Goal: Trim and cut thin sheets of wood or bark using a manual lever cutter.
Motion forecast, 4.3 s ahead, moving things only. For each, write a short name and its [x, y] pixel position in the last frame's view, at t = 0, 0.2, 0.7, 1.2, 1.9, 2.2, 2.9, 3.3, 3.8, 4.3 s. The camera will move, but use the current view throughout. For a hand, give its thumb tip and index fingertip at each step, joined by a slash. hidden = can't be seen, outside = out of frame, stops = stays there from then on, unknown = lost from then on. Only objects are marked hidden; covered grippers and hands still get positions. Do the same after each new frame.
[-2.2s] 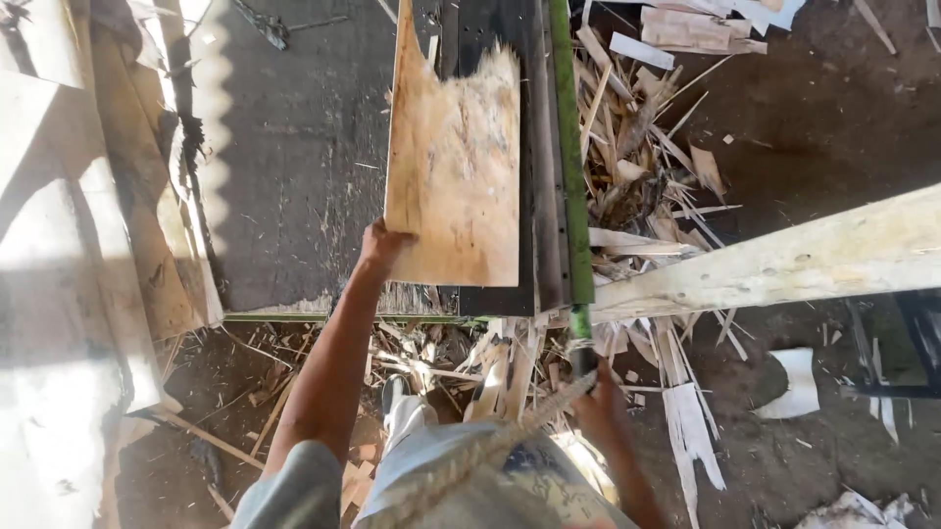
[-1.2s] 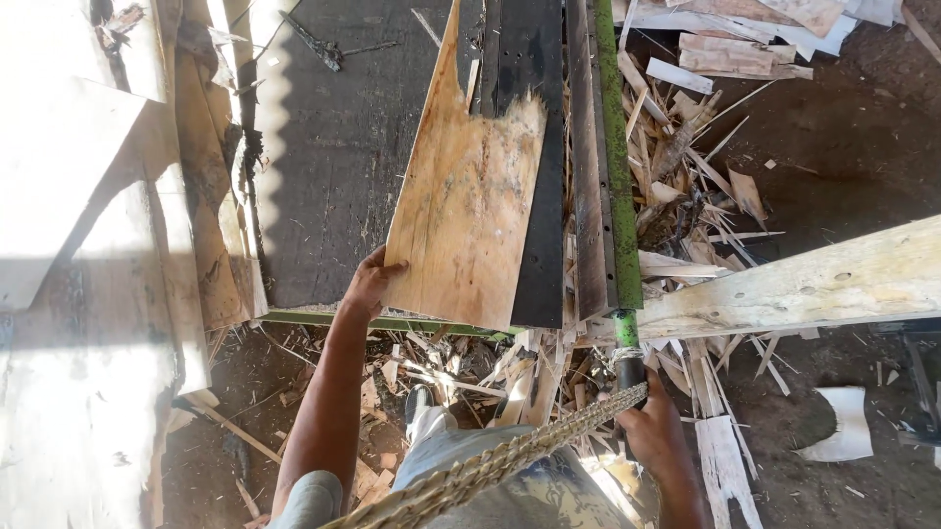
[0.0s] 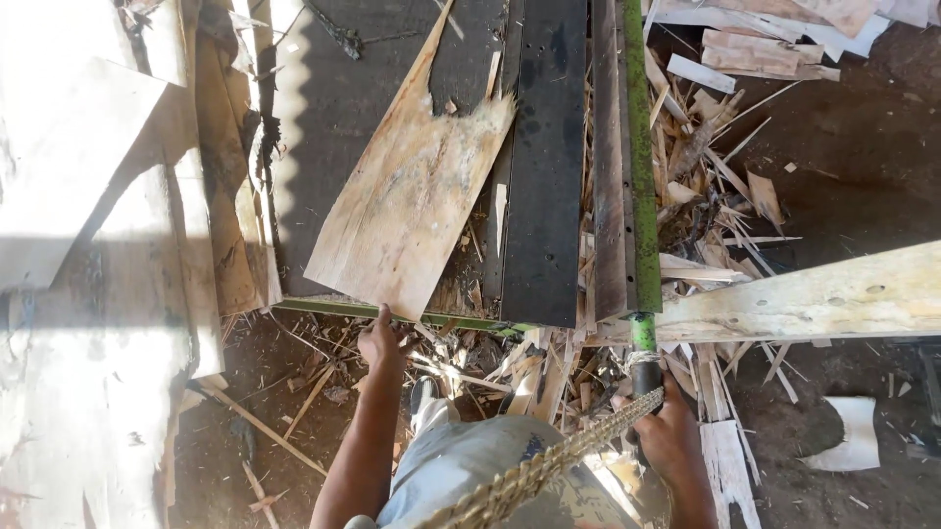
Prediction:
wide veneer sheet: [409, 206] [407, 206] [380, 181] [297, 246] [464, 198] [485, 177] [493, 179] [460, 158] [500, 115] [481, 197]
green cutter lever with blade: [637, 198] [634, 199] [636, 197] [657, 200] [657, 208] [639, 215] [624, 220] [659, 184] [645, 194] [646, 207]
left hand: [381, 304]/[388, 317] [387, 298]/[379, 308] [349, 266]/[324, 265] [183, 344]/[169, 326] [360, 232]/[351, 210] [387, 192]/[383, 171] [402, 196]/[402, 182] [373, 194]/[364, 179] [400, 207]/[417, 198] [448, 302]/[412, 275]
right hand: [617, 400]/[636, 377] [613, 403]/[634, 379] [631, 419]/[639, 375] [636, 418]/[646, 397] [641, 414]/[662, 380] [617, 402]/[640, 381] [601, 387]/[618, 368] [638, 378]/[651, 372] [624, 387]/[642, 384] [622, 387]/[640, 379]

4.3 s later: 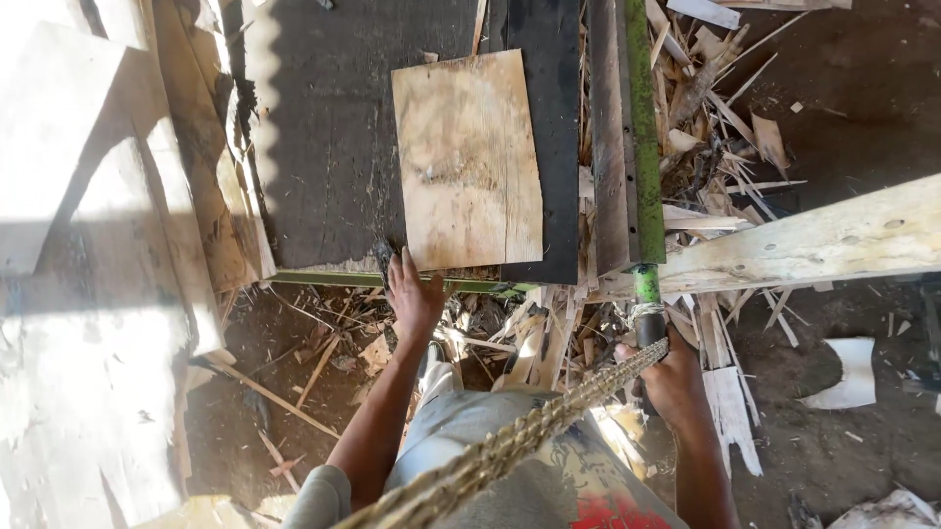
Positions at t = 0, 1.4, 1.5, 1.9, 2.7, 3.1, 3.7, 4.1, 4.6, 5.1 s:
wide veneer sheet: [468, 162] [533, 135] [535, 129] [536, 120] [490, 142] [505, 121] [448, 181] [455, 154] [464, 144] [477, 144]
green cutter lever with blade: [640, 162] [662, 155] [670, 152] [691, 134] [653, 155] [657, 147] [609, 145] [611, 139] [625, 122] [648, 133]
left hand: [439, 272]/[401, 247] [489, 210]/[471, 192] [488, 203]/[472, 183] [491, 201]/[471, 181] [472, 226]/[450, 212] [466, 201]/[459, 179] [371, 236]/[368, 209] [359, 185]/[367, 180] [366, 123]/[351, 99] [382, 123]/[369, 100]
right hand: [619, 348]/[636, 339] [624, 352]/[646, 331] [634, 353]/[657, 331] [674, 343]/[682, 327] [625, 354]/[647, 342] [636, 360]/[652, 345] [609, 345]/[631, 330] [616, 350]/[638, 317] [614, 335]/[639, 304] [614, 347]/[639, 327]

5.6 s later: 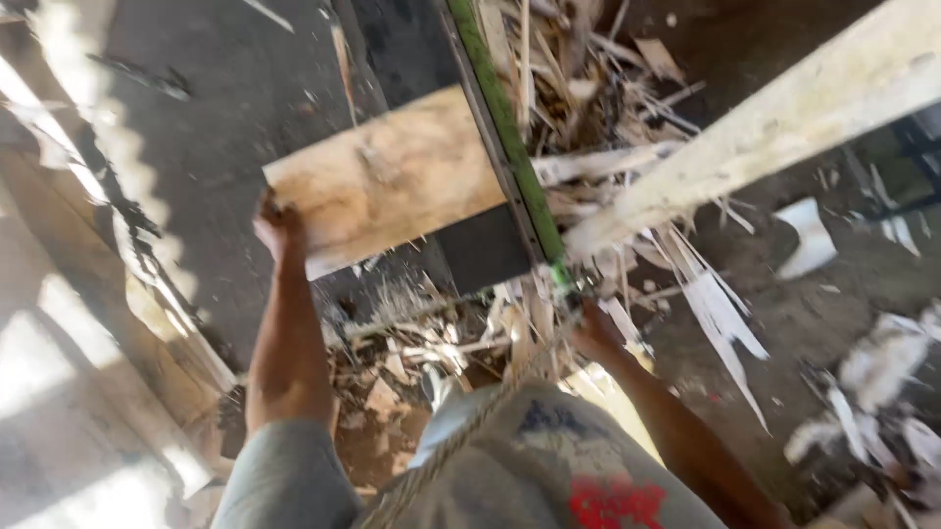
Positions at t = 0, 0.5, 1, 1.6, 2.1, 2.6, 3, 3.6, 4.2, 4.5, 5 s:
wide veneer sheet: [385, 179] [374, 198] [410, 254] [249, 401] outside outside outside outside outside hidden hidden
green cutter lever with blade: [513, 159] [543, 152] [552, 161] [545, 175] stops
narrow veneer piece: outside outside outside outside outside outside outside outside [331, 412] [443, 394] [484, 303]
left hand: [284, 207]/[263, 188] [293, 255]/[287, 249] [371, 321]/[378, 322] [316, 472]/[316, 450] outside outside [22, 512]/outside outside [319, 513]/[325, 489] [429, 497]/[423, 461] [479, 391]/[460, 358]
right hand: [572, 330]/[575, 303] [597, 335]/[612, 307] [608, 334]/[623, 307] [501, 389]/[500, 394] [450, 371]/[452, 365] [318, 499]/[321, 481] [302, 514]/[309, 494] [335, 496]/[345, 479] [378, 507]/[376, 479] [478, 494]/[473, 474] [539, 398]/[538, 381]

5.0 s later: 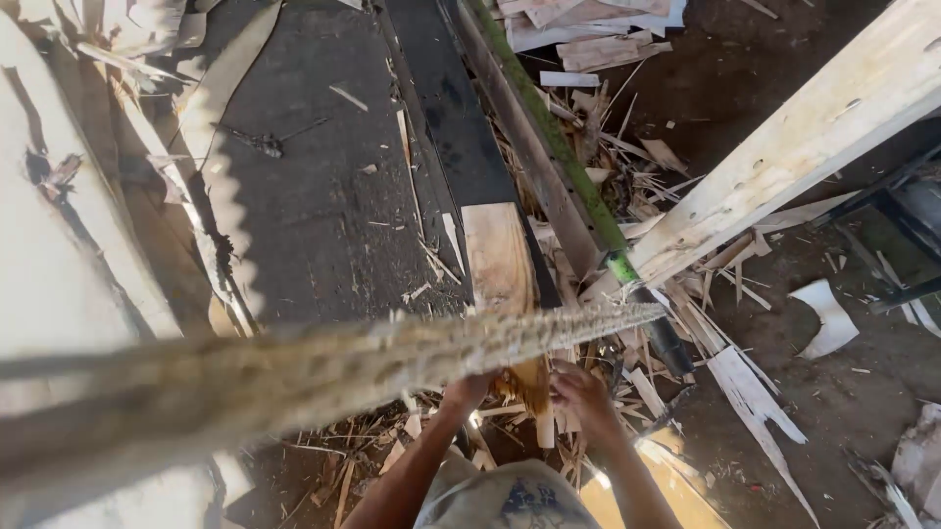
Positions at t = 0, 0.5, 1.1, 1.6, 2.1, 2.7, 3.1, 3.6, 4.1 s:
green cutter lever with blade: [556, 169] [565, 146] [569, 156] [540, 198] [569, 151] [573, 146] [574, 151] [598, 105] [560, 170]
narrow veneer piece: [503, 291] [505, 231] [509, 209] [501, 206] [482, 228] [476, 235] [450, 235] [449, 227] [437, 231]
left hand: [501, 364]/[483, 337] [513, 291]/[490, 262] [517, 258]/[493, 229] [514, 254]/[488, 226] [518, 272]/[501, 279] [449, 216]/[433, 219] [443, 244]/[414, 249] [439, 239]/[416, 242] [433, 238]/[411, 242]
right hand: [555, 371]/[554, 363] [640, 309]/[637, 270] [645, 310]/[646, 273] [597, 344]/[606, 323] [633, 308]/[648, 295] [631, 305]/[646, 291] [630, 312]/[641, 291] [677, 275]/[682, 241] [610, 329]/[618, 303]

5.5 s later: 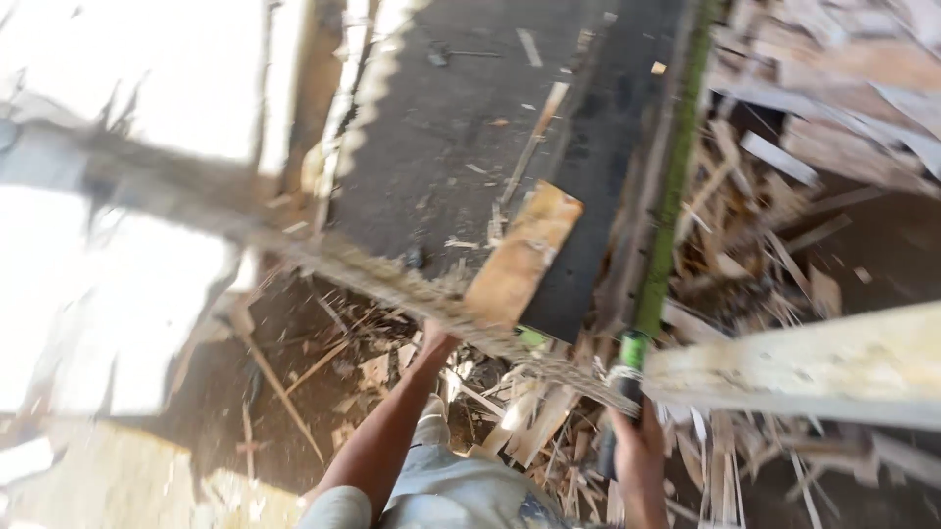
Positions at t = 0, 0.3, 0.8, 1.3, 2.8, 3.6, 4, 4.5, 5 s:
green cutter lever with blade: [662, 213] [648, 194] stops
narrow veneer piece: [520, 257] [490, 265] [160, 253] hidden hidden hidden hidden hidden hidden
long bark-edged veneer sheet: [184, 147] [184, 147] [184, 147] [184, 147] [74, 143] [85, 103] [193, 147] [261, 176] [262, 185]
left hand: [466, 307]/[460, 304] [450, 331]/[452, 318] [201, 333]/[203, 315] [90, 286]/[28, 263] [37, 282]/[52, 268] [98, 270]/[110, 243] [136, 256]/[127, 228] [188, 214]/[177, 182] [205, 172]/[197, 140]
right hand: [610, 403]/[615, 392] [576, 429]/[570, 411] [411, 358]/[410, 351] [258, 359]/[269, 354] [143, 285]/[174, 272] [79, 239]/[121, 252] [195, 229]/[218, 234] [284, 252]/[293, 257] [289, 217]/[305, 222]

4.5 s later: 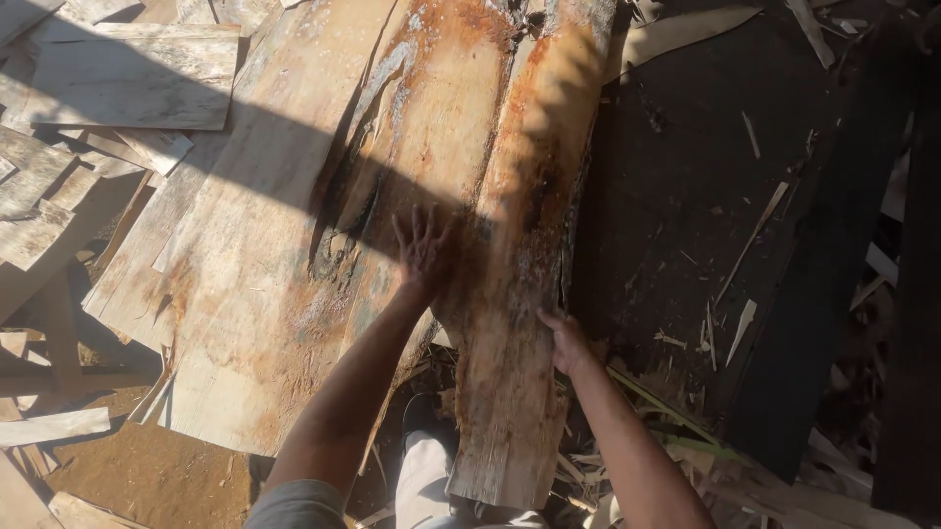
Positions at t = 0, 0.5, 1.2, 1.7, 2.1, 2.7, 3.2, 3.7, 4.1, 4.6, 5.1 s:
long bark-edged veneer sheet: [526, 220] [524, 227] [522, 235] [528, 237] [560, 240] [578, 242] [631, 197] [621, 272] [622, 263] [636, 277] [668, 302]
thin grey bark strip: hidden hidden [585, 231] [588, 225] [618, 243] [631, 244] [696, 180] [701, 294] [710, 415] hidden hidden
left hand: [458, 246]/[457, 211] [464, 201]/[467, 167] [471, 189]/[473, 160] [477, 195]/[473, 166] [472, 199]/[471, 171] [456, 207]/[473, 177] [458, 216]/[478, 184] [493, 234]/[492, 206] [557, 407]/[543, 416] [600, 418]/[605, 424] [643, 455]/[650, 463]
right hand: [540, 307]/[531, 309] [563, 276]/[551, 276] [537, 278]/[545, 295] [544, 271]/[557, 278] [573, 278]/[595, 286] [595, 282]/[595, 284] [646, 204]/[660, 213] [674, 335]/[684, 332] [674, 490]/[685, 486] [698, 522]/[646, 491] [686, 518]/[717, 492]

